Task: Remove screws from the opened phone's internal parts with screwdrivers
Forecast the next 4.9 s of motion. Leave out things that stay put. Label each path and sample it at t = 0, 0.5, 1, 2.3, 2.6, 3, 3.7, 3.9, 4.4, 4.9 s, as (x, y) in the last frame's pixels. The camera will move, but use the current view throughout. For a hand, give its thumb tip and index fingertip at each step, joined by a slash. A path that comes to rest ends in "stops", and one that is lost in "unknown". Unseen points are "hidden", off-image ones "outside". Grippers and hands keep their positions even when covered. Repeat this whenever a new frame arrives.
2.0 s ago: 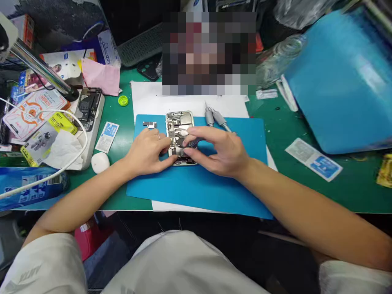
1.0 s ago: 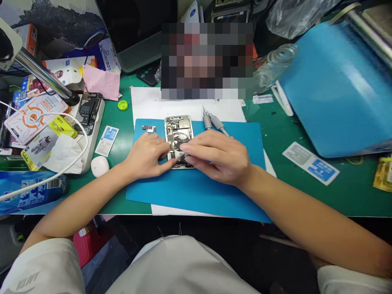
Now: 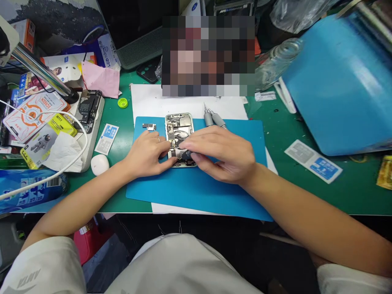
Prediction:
dark gray precision screwdriver: (187, 153) (189, 152) (189, 152) (189, 152) (191, 149) (190, 151) (200, 143) (192, 150) (183, 159) (187, 154)
left hand: (176, 158)/(162, 159) (176, 157)/(162, 159) (176, 157)/(162, 159) (176, 156)/(162, 159) (172, 152)/(160, 159) (176, 157)/(162, 161) (163, 139)/(155, 150) (152, 133)/(152, 148) (152, 135)/(151, 149) (155, 137)/(152, 151)
right hand: (191, 153)/(179, 150) (189, 154)/(178, 148) (189, 155)/(178, 149) (185, 157)/(176, 149) (188, 154)/(180, 144) (186, 156)/(180, 142) (188, 151)/(200, 130) (183, 159)/(192, 145) (174, 167)/(172, 158) (175, 163)/(176, 150)

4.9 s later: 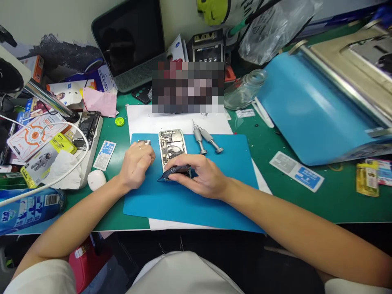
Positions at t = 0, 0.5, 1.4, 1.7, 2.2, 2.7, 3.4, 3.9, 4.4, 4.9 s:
dark gray precision screwdriver: (179, 170) (193, 144) (190, 145) stops
left hand: (149, 155)/(148, 167) (164, 167)/(167, 162) (168, 163)/(168, 163) (168, 163)/(167, 163) (169, 164)/(166, 165) (169, 164)/(166, 164) (169, 164)/(166, 163) (170, 165)/(166, 164) (169, 164)/(165, 164) (167, 160)/(163, 162)
right hand: (169, 179)/(168, 167) (190, 145)/(206, 126) (185, 146)/(197, 128) (184, 147)/(197, 129) (184, 148)/(195, 130) (184, 148)/(196, 130) (185, 147)/(197, 130) (184, 148)/(197, 130) stops

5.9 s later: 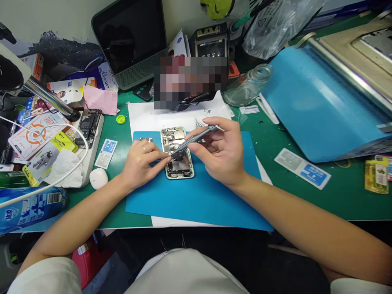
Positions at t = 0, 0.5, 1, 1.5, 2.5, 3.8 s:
dark gray precision screwdriver: (194, 140) (194, 140) (194, 139) (195, 139) (192, 144) (176, 162)
left hand: (171, 158)/(168, 158) (170, 157)/(167, 158) (171, 157)/(168, 156) (169, 156)/(167, 157) (164, 153)/(161, 160) (160, 161)/(157, 165)
right hand: (187, 147)/(201, 125) (187, 147)/(201, 125) (188, 146)/(203, 123) (188, 146)/(202, 123) (187, 150)/(195, 126) (176, 169)/(174, 153)

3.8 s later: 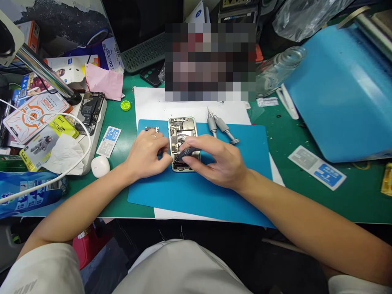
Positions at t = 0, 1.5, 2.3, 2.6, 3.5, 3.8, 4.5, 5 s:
dark gray precision screwdriver: (187, 152) (184, 156) (180, 160) (180, 158) (178, 159) (187, 155) (213, 136) (201, 126)
left hand: (165, 151)/(162, 156) (183, 169)/(169, 159) (184, 166)/(166, 159) (182, 163)/(169, 158) (182, 163)/(166, 159) (164, 152)/(164, 157) (161, 140)/(159, 150) (161, 140)/(158, 150)
right hand: (184, 160)/(187, 142) (183, 160)/(173, 148) (183, 162)/(172, 155) (183, 162)/(173, 151) (181, 163)/(169, 154) (183, 161)/(181, 145) (198, 141)/(213, 115) (210, 131)/(195, 133)

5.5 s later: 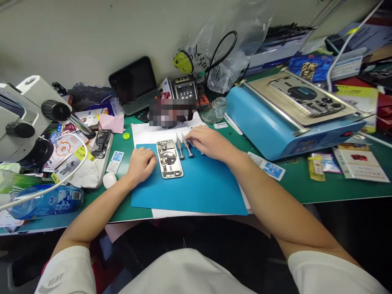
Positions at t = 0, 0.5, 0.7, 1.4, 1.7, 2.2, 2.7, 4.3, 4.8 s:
dark gray precision screwdriver: (190, 140) (195, 139) (191, 142) (180, 142) (172, 158) (169, 158) (195, 140) (186, 154) (182, 154)
left hand: (153, 156)/(152, 164) (152, 156)/(151, 163) (153, 155)/(151, 163) (155, 156)/(155, 160) (165, 163)/(166, 159) (165, 163)/(164, 164) (132, 151)/(135, 151) (175, 176)/(175, 175) (175, 174)/(176, 174)
right hand: (191, 139)/(183, 142) (191, 144)/(189, 142) (191, 145)/(184, 142) (187, 142)/(180, 144) (174, 158)/(169, 158) (167, 166)/(168, 143) (187, 144)/(200, 123) (180, 164)/(185, 142) (178, 164)/(182, 141)

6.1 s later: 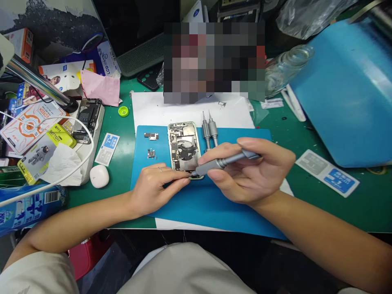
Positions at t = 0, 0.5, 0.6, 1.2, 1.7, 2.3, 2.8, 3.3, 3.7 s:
dark gray precision screwdriver: (223, 163) (231, 157) (230, 157) (225, 160) (224, 159) (225, 160) (225, 160) (201, 169) (194, 168)
left hand: (191, 181)/(192, 178) (191, 179)/(190, 175) (190, 179)/(191, 175) (188, 178)/(190, 179) (189, 179)/(190, 181) (190, 181)/(190, 179) (189, 179)/(190, 180) (201, 222)/(180, 215) (199, 216)/(180, 210)
right hand: (206, 170)/(239, 143) (215, 165)/(250, 134) (214, 165)/(246, 136) (207, 167)/(240, 136) (209, 168)/(234, 142) (208, 170)/(241, 141) (207, 170)/(245, 141) (193, 173)/(194, 163) (189, 173)/(184, 166)

